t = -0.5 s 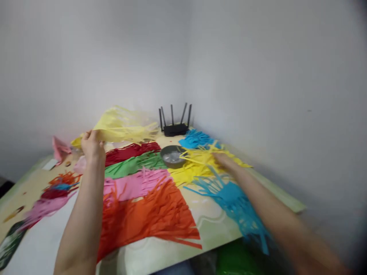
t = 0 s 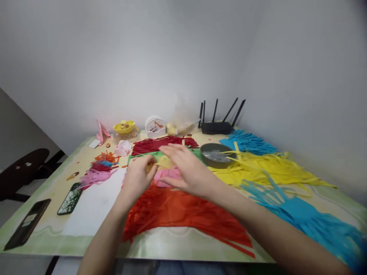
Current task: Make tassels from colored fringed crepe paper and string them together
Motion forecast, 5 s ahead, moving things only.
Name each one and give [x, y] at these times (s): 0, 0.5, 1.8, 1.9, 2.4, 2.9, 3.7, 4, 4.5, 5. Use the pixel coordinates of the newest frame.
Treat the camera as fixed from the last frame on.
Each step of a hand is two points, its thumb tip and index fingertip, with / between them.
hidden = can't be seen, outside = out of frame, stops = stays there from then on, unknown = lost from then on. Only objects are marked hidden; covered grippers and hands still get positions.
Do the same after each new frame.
yellow fringed crepe paper sheet: [164, 163] [168, 165] [175, 178] [175, 176] [175, 179] [174, 177] [174, 176] stops
left hand: [154, 166]/[156, 166] [154, 171]/[152, 159] [161, 169]/[158, 170] [160, 167]/[159, 159] [162, 170]/[163, 170] [159, 164]/[163, 166] [163, 167]/[163, 161] [165, 165]/[162, 168] [162, 164]/[167, 167] [165, 167]/[166, 164]
right hand: [164, 172]/[161, 154] [176, 163]/[172, 166] [190, 165]/[189, 170] [193, 167]/[191, 168] [186, 169]/[182, 161] [188, 163]/[184, 162] [189, 164]/[185, 163] [189, 162]/[190, 166] [191, 162]/[187, 164] [190, 162]/[187, 162]

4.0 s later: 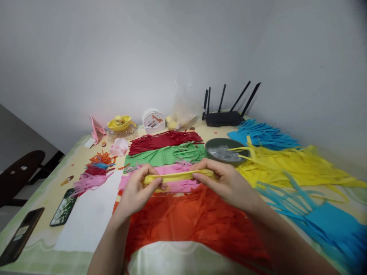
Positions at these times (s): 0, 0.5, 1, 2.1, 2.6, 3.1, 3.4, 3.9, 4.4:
yellow fringed crepe paper sheet: [175, 176] [175, 174] [176, 174] [179, 189] [175, 183] [164, 178] [165, 179] [156, 185] [159, 190]
left hand: [161, 177]/[159, 180] [157, 177]/[164, 180] [162, 179]/[164, 174] [174, 192]/[178, 193] [160, 181]/[173, 177] [156, 169]/[160, 164] [147, 161]/[150, 159] [149, 161]/[150, 161] [159, 166]/[157, 165]
right hand: [193, 173]/[193, 178] [196, 173]/[190, 176] [194, 172]/[190, 172] [196, 190]/[185, 197] [172, 181]/[172, 186] [158, 173]/[154, 171] [168, 158]/[164, 153] [212, 153]/[213, 150] [214, 148]/[216, 146]

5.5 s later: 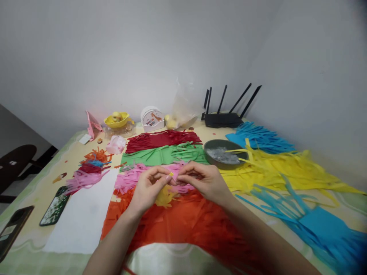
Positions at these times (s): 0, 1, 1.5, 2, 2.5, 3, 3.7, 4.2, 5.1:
yellow fringed crepe paper sheet: [166, 194] [172, 195] [177, 201] [178, 199] [88, 176] [91, 184] [86, 180] stops
small clear plastic cap: [175, 178] [176, 182] [178, 180] [182, 173] hidden hidden hidden hidden hidden
left hand: [172, 176]/[172, 177] [173, 185]/[174, 182] [175, 183]/[172, 179] [179, 184]/[175, 183] [84, 171]/[88, 169] [100, 176]/[102, 173] [95, 173]/[100, 164] [155, 166]/[163, 162] [164, 160]/[161, 159]
right hand: [178, 178]/[179, 179] [175, 181]/[176, 179] [180, 177]/[177, 178] [184, 174]/[184, 175] [208, 165]/[202, 157] [210, 169]/[204, 161] [197, 182]/[194, 179] [162, 164]/[163, 162] [169, 158]/[170, 155]

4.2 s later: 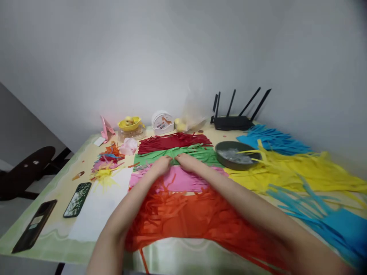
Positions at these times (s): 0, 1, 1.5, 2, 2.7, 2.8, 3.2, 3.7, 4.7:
green fringed crepe paper sheet: [173, 156] [178, 153] [171, 154] [122, 147] [165, 179] [172, 177] [182, 168] [192, 170] [198, 168]
left hand: [168, 165]/[175, 161] [176, 160]/[173, 159] [166, 146]/[167, 144] [99, 128]/[100, 128] [157, 163]/[162, 163] [161, 166]/[163, 169] [168, 172]/[164, 155] [171, 163]/[172, 161] [178, 172]/[180, 166]
right hand: [174, 163]/[175, 161] [181, 158]/[182, 155] [167, 162]/[166, 157] [174, 147]/[174, 145] [168, 169]/[163, 160] [181, 163]/[176, 163] [199, 157]/[197, 158] [206, 160]/[201, 159] [206, 169]/[204, 163]

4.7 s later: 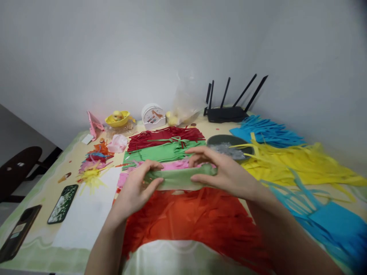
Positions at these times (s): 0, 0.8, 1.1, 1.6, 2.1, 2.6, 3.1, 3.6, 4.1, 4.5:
green fringed crepe paper sheet: [177, 178] [177, 174] [176, 175] [176, 174] [175, 173] [176, 171] [175, 172] [177, 183] [179, 183] [190, 191]
left hand: [161, 178]/[163, 170] [150, 179]/[159, 180] [161, 181]/[159, 185] [161, 176]/[158, 178] [157, 175]/[164, 180] [163, 176]/[164, 170] [159, 174]/[163, 169] [164, 190]/[171, 192] [168, 180]/[174, 183] [168, 183]/[184, 179]
right hand: [190, 174]/[188, 167] [198, 173]/[197, 178] [197, 171]/[197, 179] [193, 171]/[193, 171] [196, 172]/[191, 175] [194, 170]/[187, 165] [195, 171]/[189, 170] [197, 179]/[189, 187] [193, 189]/[180, 186] [182, 183]/[178, 187]

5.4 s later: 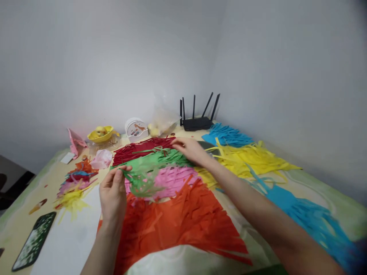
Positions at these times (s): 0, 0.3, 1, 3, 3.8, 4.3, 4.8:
green fringed crepe paper sheet: [139, 183] [142, 193] [149, 200] [135, 192] [144, 196] [149, 199] [149, 197]
small clear plastic cap: hidden hidden hidden hidden [184, 146] [152, 183] [153, 181]
left hand: [124, 171]/[127, 169] [129, 172]/[133, 171] [149, 179]/[152, 176] [127, 173]/[124, 171] [142, 176]/[143, 177] [150, 183]/[152, 185] [151, 182]/[153, 184]
right hand: [174, 151]/[173, 150] [193, 157]/[195, 153] [176, 157]/[178, 157] [251, 187]/[254, 194] [184, 147]/[183, 147] [154, 183]/[149, 181] [154, 179]/[151, 181]

